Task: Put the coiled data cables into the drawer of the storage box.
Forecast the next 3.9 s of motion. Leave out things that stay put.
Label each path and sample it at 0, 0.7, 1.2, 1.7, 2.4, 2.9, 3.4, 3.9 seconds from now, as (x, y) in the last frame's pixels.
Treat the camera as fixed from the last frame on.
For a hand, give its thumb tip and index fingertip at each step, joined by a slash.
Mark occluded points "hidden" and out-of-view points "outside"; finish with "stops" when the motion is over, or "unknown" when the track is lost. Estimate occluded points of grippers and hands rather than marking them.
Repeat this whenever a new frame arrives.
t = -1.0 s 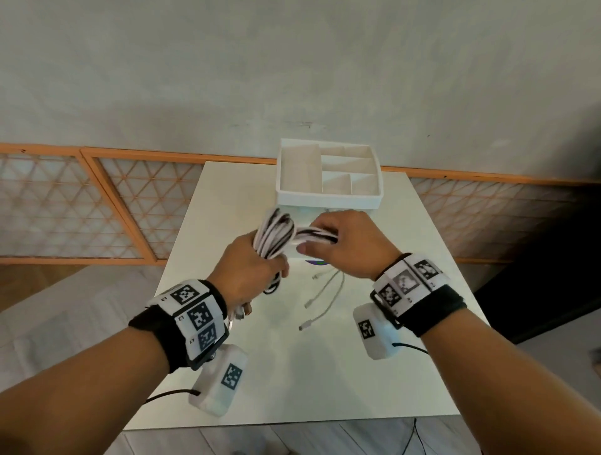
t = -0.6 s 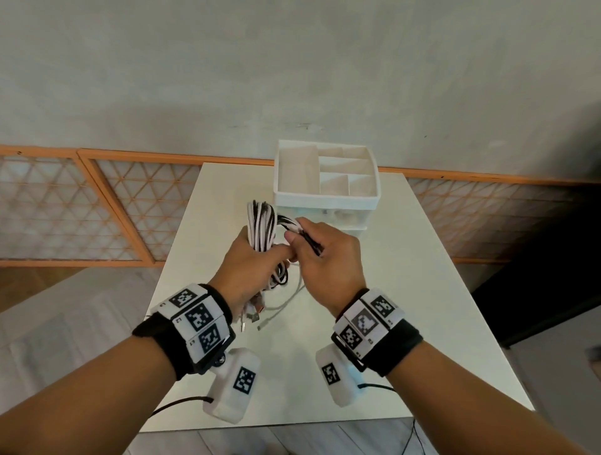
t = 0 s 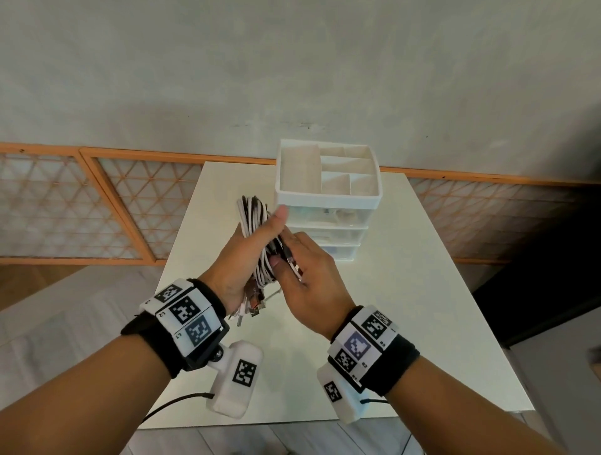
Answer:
bundle of coiled black and white data cables: (260, 244) (250, 238) (244, 235) (288, 273) (281, 249) (278, 249) (279, 251) (295, 242)
left hand: (282, 207)/(298, 229) (285, 217)/(280, 229) (272, 224)/(272, 220) (311, 289)/(304, 278) (299, 261)/(298, 250) (307, 231)/(304, 244) (306, 247)/(307, 248) (323, 248)/(329, 244)
right hand: (278, 256)/(274, 229) (267, 266)/(259, 246) (267, 293)/(276, 248) (312, 280)/(331, 284) (324, 238)/(320, 237) (302, 246)/(297, 244) (293, 259)/(311, 240) (281, 283)/(293, 210)

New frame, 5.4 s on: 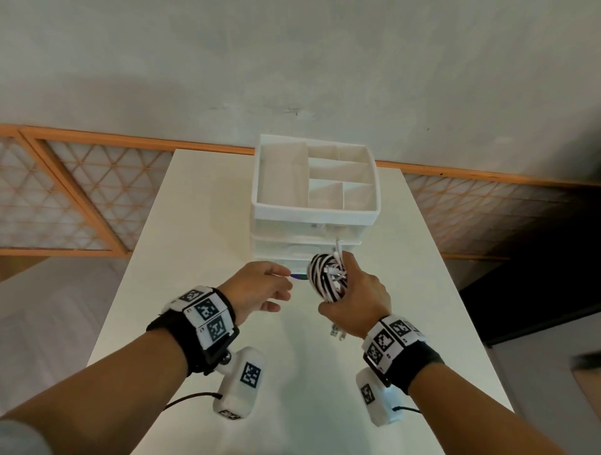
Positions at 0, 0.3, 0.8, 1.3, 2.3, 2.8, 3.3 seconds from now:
bundle of coiled black and white data cables: (329, 279) (351, 268) (353, 254) (307, 249) (309, 268) (314, 269) (318, 257)
clear plastic storage box drawer: (299, 266) (319, 261) (305, 275) (305, 275) (305, 275) (305, 271) (311, 264)
left hand: (291, 286)/(292, 276) (310, 259)/(311, 256) (326, 300)/(322, 301) (304, 321)/(292, 300) (300, 275)/(292, 250) (301, 274)/(294, 247) (301, 267)/(291, 251)
right hand: (323, 304)/(334, 258) (348, 293)/(356, 248) (349, 282)/(354, 233) (315, 281)/(304, 226) (303, 282)/(297, 254) (317, 299)/(312, 284) (322, 288)/(314, 273)

